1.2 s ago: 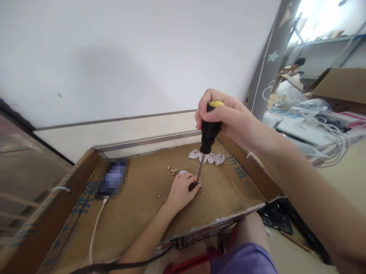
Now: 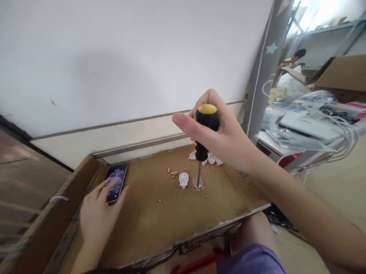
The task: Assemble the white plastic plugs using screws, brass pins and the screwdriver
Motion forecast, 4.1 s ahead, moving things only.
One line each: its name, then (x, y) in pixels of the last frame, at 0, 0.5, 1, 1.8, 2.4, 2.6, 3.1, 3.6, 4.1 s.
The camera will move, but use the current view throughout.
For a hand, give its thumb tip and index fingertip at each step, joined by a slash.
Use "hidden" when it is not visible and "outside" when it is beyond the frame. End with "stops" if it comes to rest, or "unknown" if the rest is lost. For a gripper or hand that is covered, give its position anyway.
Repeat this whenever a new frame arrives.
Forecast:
black and yellow screwdriver: (202, 149) (201, 140) (206, 142) (214, 140) (218, 137) (212, 139) (213, 144) (206, 150) (205, 148)
translucent plastic plug piece: (197, 183) (198, 184) (199, 184) (199, 184) (200, 184) (200, 184) (206, 181) (206, 181) (196, 186)
left hand: (128, 188)/(123, 181) (201, 186)/(196, 188) (201, 186)/(200, 185) (200, 186)/(200, 186) (200, 187)/(200, 186) (200, 186)/(200, 186) (128, 186)/(121, 179) (116, 195)/(111, 192) (203, 190)/(201, 187)
right hand: (174, 118)/(198, 119) (182, 109)/(200, 108) (184, 111)/(196, 109) (212, 102)/(212, 128) (205, 109)/(211, 122) (205, 103)/(203, 122) (213, 112)/(197, 128) (202, 124)/(190, 139) (200, 119)/(204, 135)

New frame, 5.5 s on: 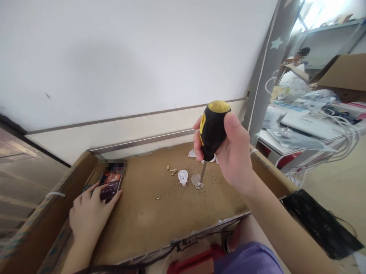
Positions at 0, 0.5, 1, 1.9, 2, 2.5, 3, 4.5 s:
black and yellow screwdriver: (210, 140) (209, 138) (210, 134) (227, 137) (227, 137) (227, 139) (220, 138) (227, 128)
left hand: (118, 190)/(108, 188) (137, 182)/(130, 176) (200, 184)/(199, 184) (201, 186)/(200, 185) (195, 186)/(194, 180) (116, 191)/(109, 187) (122, 180)/(108, 172) (199, 185)/(196, 184)
right hand: (227, 113)/(206, 136) (221, 104)/(209, 130) (214, 112)/(207, 123) (264, 104)/(224, 125) (260, 107)/(222, 127) (259, 115)/(222, 134) (245, 111)/(218, 134) (207, 121)/(213, 136)

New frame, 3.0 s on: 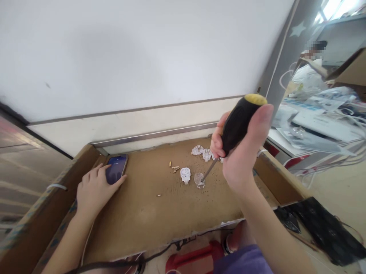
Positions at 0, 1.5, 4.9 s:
black and yellow screwdriver: (233, 135) (242, 124) hidden
left hand: (123, 175)/(109, 167) (201, 184)/(198, 182) (202, 185)/(200, 183)
right hand: (271, 102)/(229, 131) (219, 115)/(222, 133) unknown

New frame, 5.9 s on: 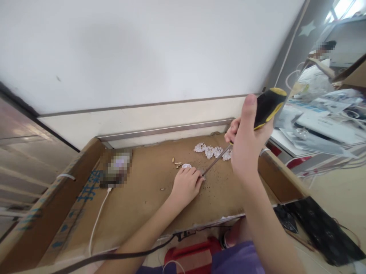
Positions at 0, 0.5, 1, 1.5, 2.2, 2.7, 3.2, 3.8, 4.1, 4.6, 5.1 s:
black and yellow screwdriver: (260, 116) (265, 120) (253, 122) (251, 124) (230, 117) (223, 118) (239, 116) (236, 120) (231, 123) (233, 121) (217, 126)
right hand: (248, 96)/(244, 111) (297, 78)/(267, 112) (281, 80)/(256, 112) (276, 81)/(248, 115) (232, 90)/(225, 105) (224, 89)/(212, 102) (296, 73)/(230, 107) (299, 73)/(228, 113) (288, 79)/(225, 116) (282, 78)/(226, 113) (210, 96)/(221, 106)

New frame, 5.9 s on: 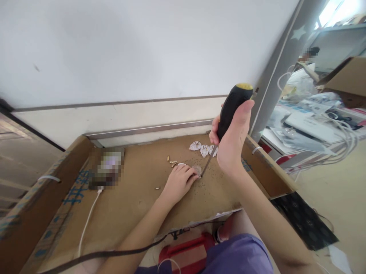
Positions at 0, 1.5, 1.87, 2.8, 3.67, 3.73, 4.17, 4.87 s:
black and yellow screwdriver: (224, 126) (235, 123) (232, 122) (229, 122) (229, 122) (229, 122) (270, 132) (251, 193)
small metal pin: hidden hidden hidden hidden (194, 172) (191, 170) (181, 161) (164, 164)
left hand: (198, 176)/(196, 177) (197, 176)/(197, 177) (193, 175)/(196, 175) (197, 175)/(192, 176) (194, 174)/(194, 174) (193, 172)/(193, 172) (178, 161)/(179, 160) (160, 164)/(159, 162)
right hand: (254, 97)/(226, 113) (272, 91)/(244, 112) (259, 96)/(237, 113) (254, 96)/(233, 112) (254, 99)/(232, 113) (254, 99)/(232, 113) (301, 121)/(272, 119) (251, 206)/(270, 205)

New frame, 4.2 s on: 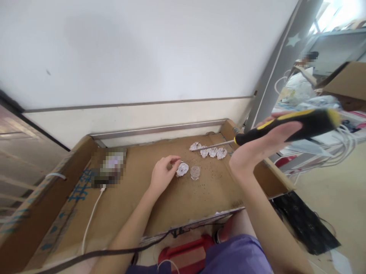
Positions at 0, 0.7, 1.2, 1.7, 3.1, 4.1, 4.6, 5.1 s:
black and yellow screwdriver: (263, 132) (248, 192) (232, 187) (226, 190) (227, 188) (222, 182) stops
small metal pin: (181, 161) (165, 163) stops
left hand: (179, 161)/(179, 160) (161, 164)/(160, 162) (113, 171)/(105, 169) (112, 174)/(106, 170) (189, 179)/(193, 177) (198, 174)/(197, 165) (190, 178)/(195, 180) (115, 170)/(108, 168)
right hand: (289, 122)/(265, 120) (249, 204)/(267, 203) (235, 201)/(237, 195) (234, 205)/(234, 198) (234, 201)/(236, 193) (230, 193)/(230, 187) stops

